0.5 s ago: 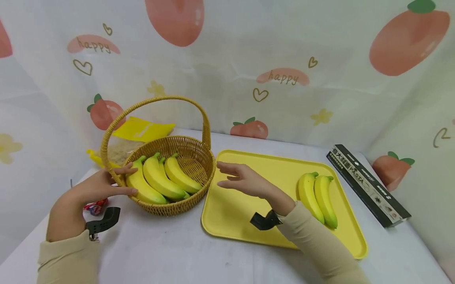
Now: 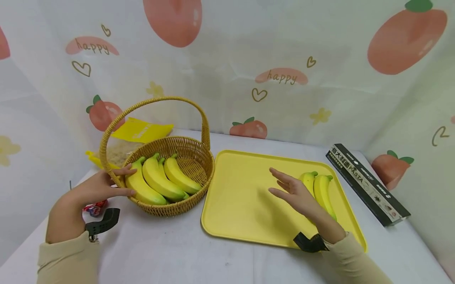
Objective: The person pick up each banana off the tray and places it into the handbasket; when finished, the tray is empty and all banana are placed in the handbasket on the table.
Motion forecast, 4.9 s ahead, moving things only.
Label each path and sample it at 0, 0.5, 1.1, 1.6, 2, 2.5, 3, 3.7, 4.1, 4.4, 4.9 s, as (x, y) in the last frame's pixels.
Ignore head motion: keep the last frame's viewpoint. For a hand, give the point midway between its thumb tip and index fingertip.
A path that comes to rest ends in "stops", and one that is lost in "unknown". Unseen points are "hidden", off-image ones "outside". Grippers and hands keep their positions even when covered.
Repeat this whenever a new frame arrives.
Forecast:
yellow banana with green tips: (307, 195) (307, 195) (302, 196) (296, 194) (291, 191) (259, 179) (213, 177) (175, 172) (173, 173) stops
right hand: (269, 180) (303, 183) (300, 191) (296, 194) (291, 191) (262, 184) (216, 184) (172, 172) (171, 177) (175, 176) (168, 173)

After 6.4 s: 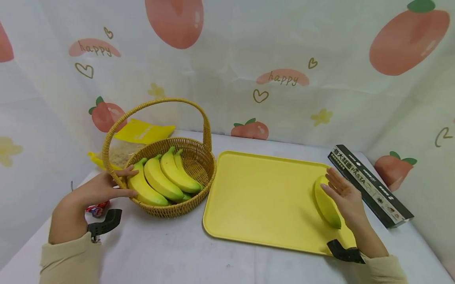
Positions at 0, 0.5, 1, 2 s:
yellow banana with green tips: (325, 202) (325, 202) (324, 201) (273, 177)
right hand: (326, 178) (337, 190) (325, 198) (273, 180)

